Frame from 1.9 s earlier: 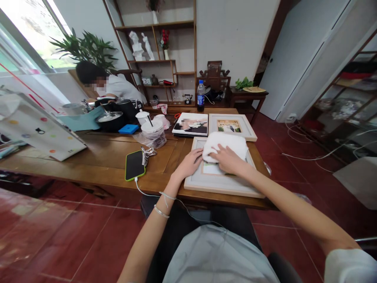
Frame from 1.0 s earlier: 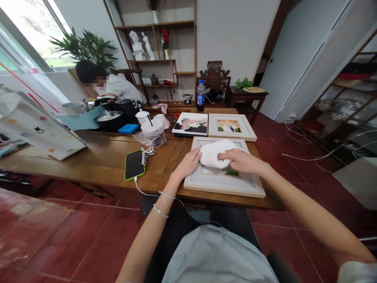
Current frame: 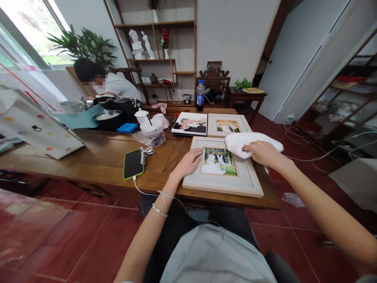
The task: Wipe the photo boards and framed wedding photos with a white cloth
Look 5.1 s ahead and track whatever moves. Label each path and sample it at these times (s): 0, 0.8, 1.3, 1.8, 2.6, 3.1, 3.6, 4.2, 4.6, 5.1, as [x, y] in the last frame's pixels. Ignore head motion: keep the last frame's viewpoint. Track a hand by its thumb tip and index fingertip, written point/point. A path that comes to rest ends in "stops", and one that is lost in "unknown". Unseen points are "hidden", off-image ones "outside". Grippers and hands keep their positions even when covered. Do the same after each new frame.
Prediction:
white fluffy cloth: [252, 145] [219, 172] [259, 169] [219, 165] [243, 158] [242, 163] [237, 142] [235, 172] [235, 142] [238, 173]
right hand: [254, 152]/[242, 152] [212, 186]/[203, 182] [252, 180]/[246, 185] [233, 177]/[214, 172] [243, 170]/[226, 164] [246, 178]/[224, 168] [238, 152]/[224, 147] [245, 189]/[221, 178] [236, 153]/[222, 142] [244, 189]/[221, 181]

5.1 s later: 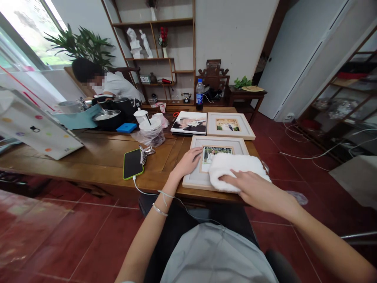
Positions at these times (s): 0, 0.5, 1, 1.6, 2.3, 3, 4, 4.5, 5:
white fluffy cloth: [237, 171] [234, 154] [231, 148] [230, 164] [228, 151] [231, 151] [227, 177] [233, 139] [219, 169]
right hand: [244, 187]/[220, 180] [239, 169]/[221, 158] [233, 159]/[216, 153] [241, 182]/[218, 172] [230, 163]/[213, 158] [239, 166]/[220, 157] [240, 192]/[213, 189] [233, 152]/[219, 143] [225, 187]/[203, 185]

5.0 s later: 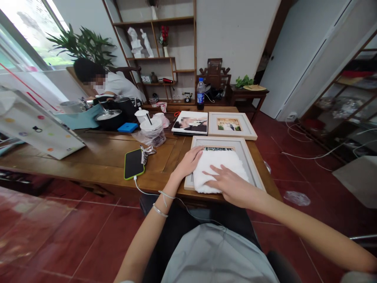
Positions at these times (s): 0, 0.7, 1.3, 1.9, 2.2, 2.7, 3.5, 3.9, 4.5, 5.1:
white fluffy cloth: [220, 170] [254, 146] [247, 160] [265, 162] [261, 181] [264, 176] stops
framed wedding photo with green garden scene: [220, 161] [220, 161] [220, 161] [205, 144] [209, 121] [247, 116] [280, 128] [289, 121] [306, 108] [237, 125]
framed wedding photo with golden hall scene: [229, 124] [229, 124] [229, 124] [229, 124] hidden hidden [231, 122] [236, 118] [218, 128] [202, 171]
left hand: [202, 152]/[206, 148] [202, 156]/[207, 151] [199, 159]/[198, 157] [176, 148]/[176, 146] [175, 127]/[179, 125] [221, 112]/[222, 112] [227, 129]/[223, 129] [231, 123]/[228, 123] [191, 144]/[188, 136] [182, 188]/[175, 181]
right hand: [226, 188]/[204, 185] [267, 154]/[251, 143] [250, 174]/[235, 166] [277, 187]/[263, 178] [260, 207]/[246, 203] [286, 128]/[278, 127] [316, 143]/[308, 138] unknown

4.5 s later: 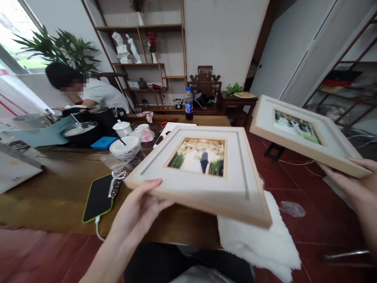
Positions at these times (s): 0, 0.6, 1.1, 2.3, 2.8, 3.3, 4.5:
white fluffy cloth: [260, 234] [260, 234] [260, 234] [258, 214] [262, 212] [238, 203] [251, 175]
framed wedding photo with green garden scene: [299, 128] [226, 141] hidden [218, 142] stops
framed wedding photo with golden hall scene: [199, 157] [181, 209] [184, 199] hidden [187, 196] [196, 195] [199, 192]
left hand: [163, 181]/[162, 167] [149, 247]/[147, 224] [157, 232]/[152, 215] unknown
right hand: [336, 156]/[331, 153] [252, 153]/[251, 147] unknown

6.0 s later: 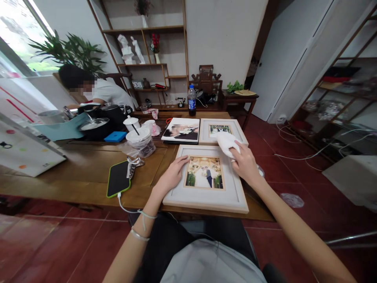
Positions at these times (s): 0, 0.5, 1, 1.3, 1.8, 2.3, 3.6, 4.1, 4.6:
white fluffy cloth: [230, 145] [230, 152] [230, 152] [230, 152] [229, 153] [235, 193] [226, 159] [222, 164] [221, 164]
right hand: [234, 161]/[226, 151] [229, 163]/[218, 156] [226, 162]/[217, 155] [226, 162]/[217, 155] [226, 165]/[216, 159] [238, 217]/[220, 207] [227, 174]/[212, 164] [222, 181]/[207, 175] [223, 182]/[205, 172]

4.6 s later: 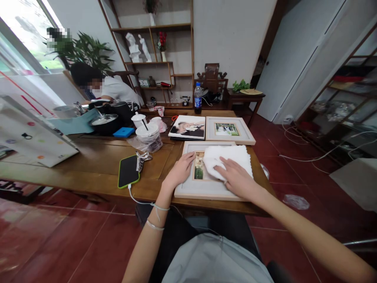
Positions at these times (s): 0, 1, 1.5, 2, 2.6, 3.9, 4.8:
white fluffy cloth: [228, 161] [221, 170] [214, 151] [213, 187] [204, 143] [211, 180] [226, 180]
right hand: [229, 179]/[212, 168] [228, 188]/[207, 183] [212, 164]/[199, 160] [218, 207]/[197, 203] [202, 153]/[192, 151] [199, 196]/[193, 192] [221, 194]/[211, 194]

